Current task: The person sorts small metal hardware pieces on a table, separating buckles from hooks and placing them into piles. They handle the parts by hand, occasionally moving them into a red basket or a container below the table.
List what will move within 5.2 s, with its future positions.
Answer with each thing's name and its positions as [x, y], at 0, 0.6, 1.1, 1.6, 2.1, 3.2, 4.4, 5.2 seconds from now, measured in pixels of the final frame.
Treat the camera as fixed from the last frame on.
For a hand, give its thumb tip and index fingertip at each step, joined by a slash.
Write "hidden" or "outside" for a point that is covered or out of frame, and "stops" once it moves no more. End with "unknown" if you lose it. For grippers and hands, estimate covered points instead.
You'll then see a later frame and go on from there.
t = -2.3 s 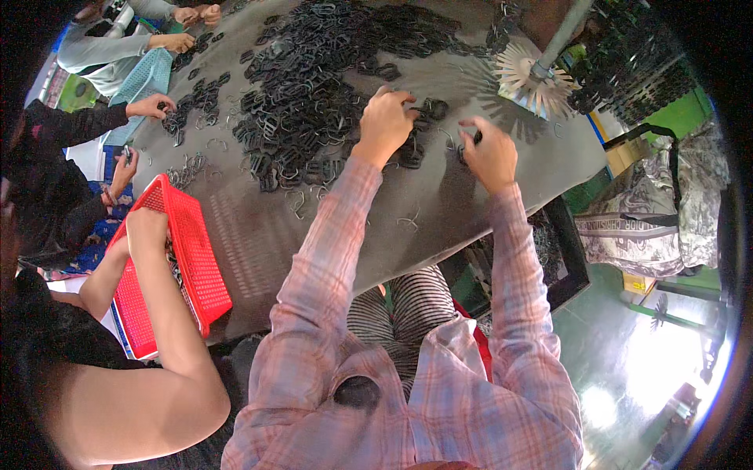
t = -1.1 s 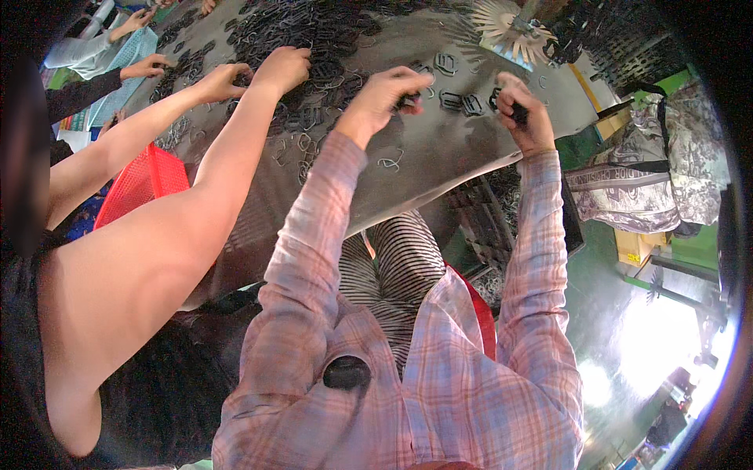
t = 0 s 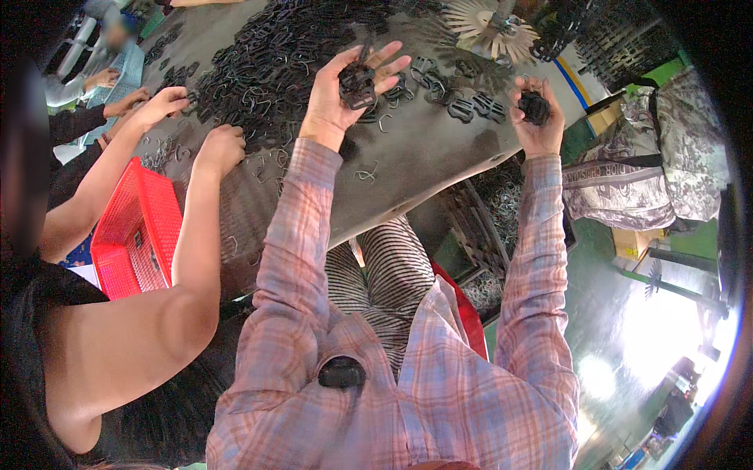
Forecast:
handful of black buckles: [358, 85] hidden hidden [423, 106] [356, 102] hidden hidden hidden
handful of black buckles: [533, 107] [486, 95] [476, 87] hidden hidden hidden hidden hidden
loose pile of buckles and hooks: hidden hidden hidden hidden hidden [434, 81] [434, 81] [449, 73]
left hand: [358, 48]/[374, 46] [454, 103]/[450, 93] [442, 85]/[441, 83] [403, 66]/[441, 68] [326, 80]/[342, 66] [109, 261]/[108, 239] [395, 164]/[384, 128] [375, 108]/[391, 91]
right hand: [548, 79]/[534, 82] [472, 94]/[491, 94] [470, 81]/[479, 79] [423, 71]/[431, 70] [387, 89]/[384, 75] [389, 124]/[387, 118] [465, 115]/[456, 103] [445, 72]/[475, 63]

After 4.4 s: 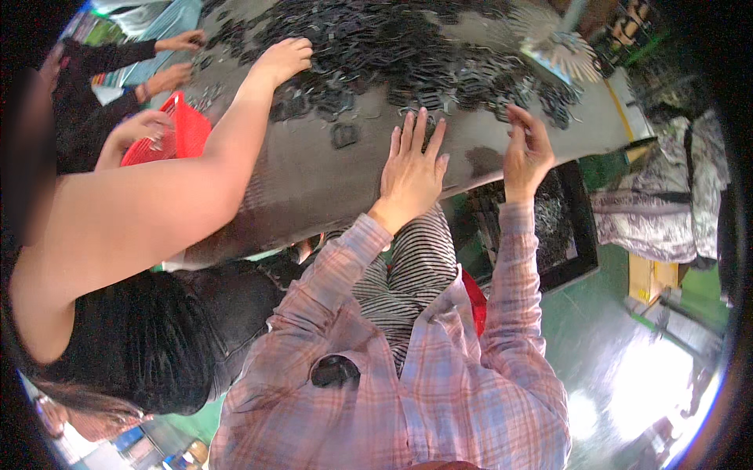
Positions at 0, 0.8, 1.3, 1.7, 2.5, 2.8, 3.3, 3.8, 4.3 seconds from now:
loose pile of buckles and hooks: [494, 85] [503, 79] [393, 40] hidden hidden hidden hidden hidden hidden
left hand: [445, 158]/[440, 121] [431, 100]/[448, 86] [389, 89]/[397, 73] [381, 113]/[391, 92] [465, 103]/[441, 74] [493, 83]/[479, 61] [565, 132]/[565, 109] [466, 133]/[475, 121] [380, 92]/[384, 82]
right hand: [519, 122]/[513, 109] [501, 78]/[529, 74] [381, 14]/[399, 6] [429, 104]/[439, 75] [499, 88]/[496, 79] [557, 111]/[556, 106] [593, 147]/[592, 140] [507, 59]/[509, 49] [459, 226]/[463, 221]

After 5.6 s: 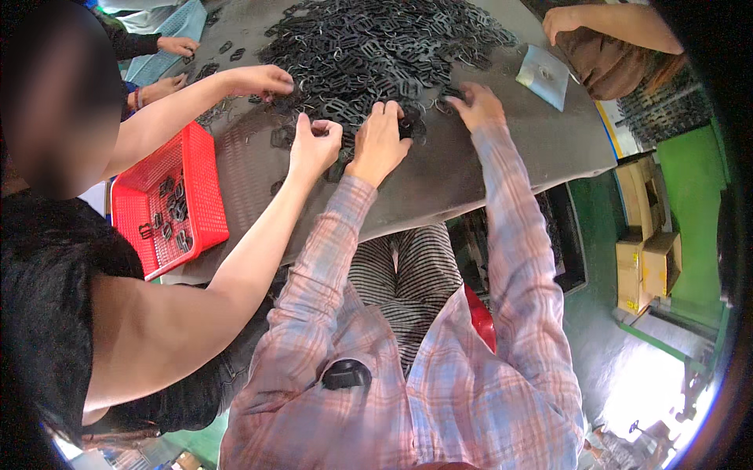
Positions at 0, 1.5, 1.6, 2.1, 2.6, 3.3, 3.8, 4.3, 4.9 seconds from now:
handful of black buckles: [406, 125] [355, 89] [357, 100] [350, 116] [306, 148] [358, 104] [353, 140] [358, 128] [361, 172]
handful of black buckles: [454, 98] [481, 81] [480, 98] [496, 98] [487, 116] [470, 98] [409, 120] [440, 122] [427, 98]
left hand: [407, 138]/[399, 114] [357, 92]/[359, 80] [359, 102]/[360, 88] [357, 120]/[356, 105] [304, 124]/[311, 132] [360, 91]/[365, 87] [374, 145]/[358, 118] [363, 109]/[361, 81] [369, 181]/[356, 164]
right hand: [449, 96]/[463, 87] [483, 64]/[476, 72] [479, 86]/[488, 89] [486, 89]/[488, 98] [476, 92]/[472, 93] [461, 77]/[449, 77] [406, 125]/[407, 112] [423, 103]/[419, 100] [414, 101]/[424, 92]

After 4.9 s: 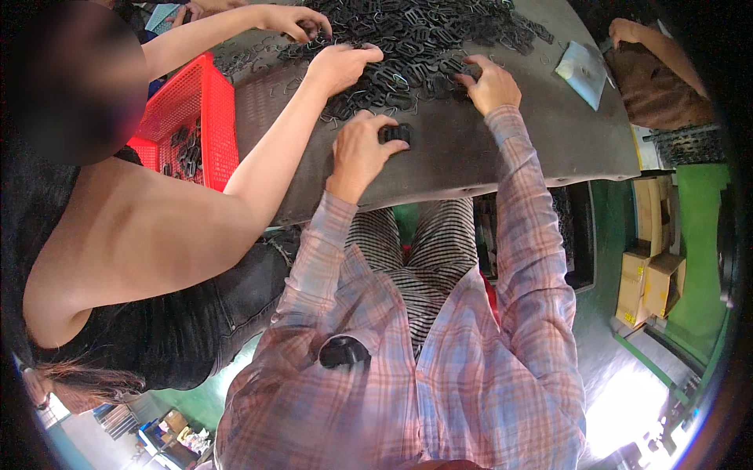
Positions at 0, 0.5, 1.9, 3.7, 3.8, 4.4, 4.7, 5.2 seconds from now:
handful of black buckles: [394, 134] [375, 116] [355, 150] hidden hidden hidden hidden hidden
handful of black buckles: hidden hidden hidden hidden hidden [379, 69] [357, 70] [352, 82]
left hand: [402, 144]/[391, 125] [374, 103]/[383, 94] [368, 159]/[362, 137] [382, 183]/[380, 165] [393, 155]/[384, 131] [384, 68]/[381, 60] [371, 68]/[366, 59] [347, 78]/[352, 72]
right hand: [455, 73]/[465, 66] [437, 99]/[451, 87] [467, 70]/[478, 75] [423, 162]/[424, 140] [447, 136]/[458, 114] [420, 60]/[433, 57] [452, 51]/[452, 45] [421, 77]/[435, 68]

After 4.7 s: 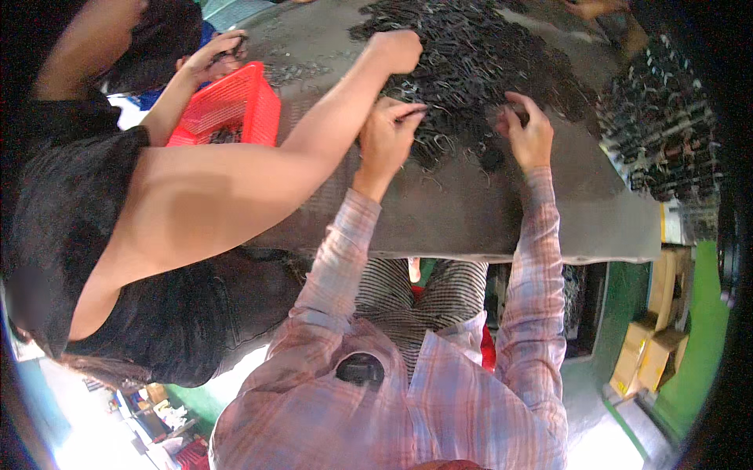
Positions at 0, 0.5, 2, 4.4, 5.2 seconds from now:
handful of black buckles: hidden hidden hidden [443, 147] [468, 138]
left hand: [422, 116]/[419, 105] [397, 121]/[403, 114] [410, 80]/[407, 75] [446, 86]/[441, 90] [388, 81]/[394, 83]
right hand: [507, 110]/[508, 103] [470, 131]/[487, 123] [394, 127]/[403, 109] [448, 160]/[449, 137] [452, 137]/[467, 123]

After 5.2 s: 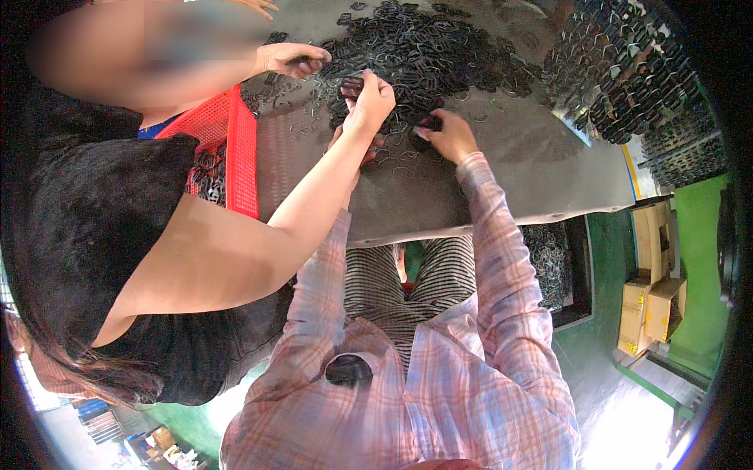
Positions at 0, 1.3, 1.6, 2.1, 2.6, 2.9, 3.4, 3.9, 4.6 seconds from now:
handful of black buckles: hidden [402, 136] [403, 138] [411, 136] [411, 168] [309, 227] [198, 192] hidden hidden
handful of black buckles: [427, 127] [462, 114] [467, 120] hidden hidden hidden hidden hidden hidden
left hand: [349, 87]/[354, 89] [394, 119]/[409, 112] [389, 114]/[411, 109] [392, 120]/[410, 110] [391, 153]/[409, 143] [286, 210]/[293, 198] [177, 180]/[180, 167] [285, 249]/[265, 227] [436, 116]/[391, 82]
right hand: [413, 129]/[424, 115] [451, 104]/[450, 103] [452, 115]/[454, 113] [396, 142]/[403, 114] [390, 160]/[388, 136] [430, 169]/[427, 157] [403, 255]/[404, 248] [406, 277]/[410, 271] [394, 299]/[392, 289]

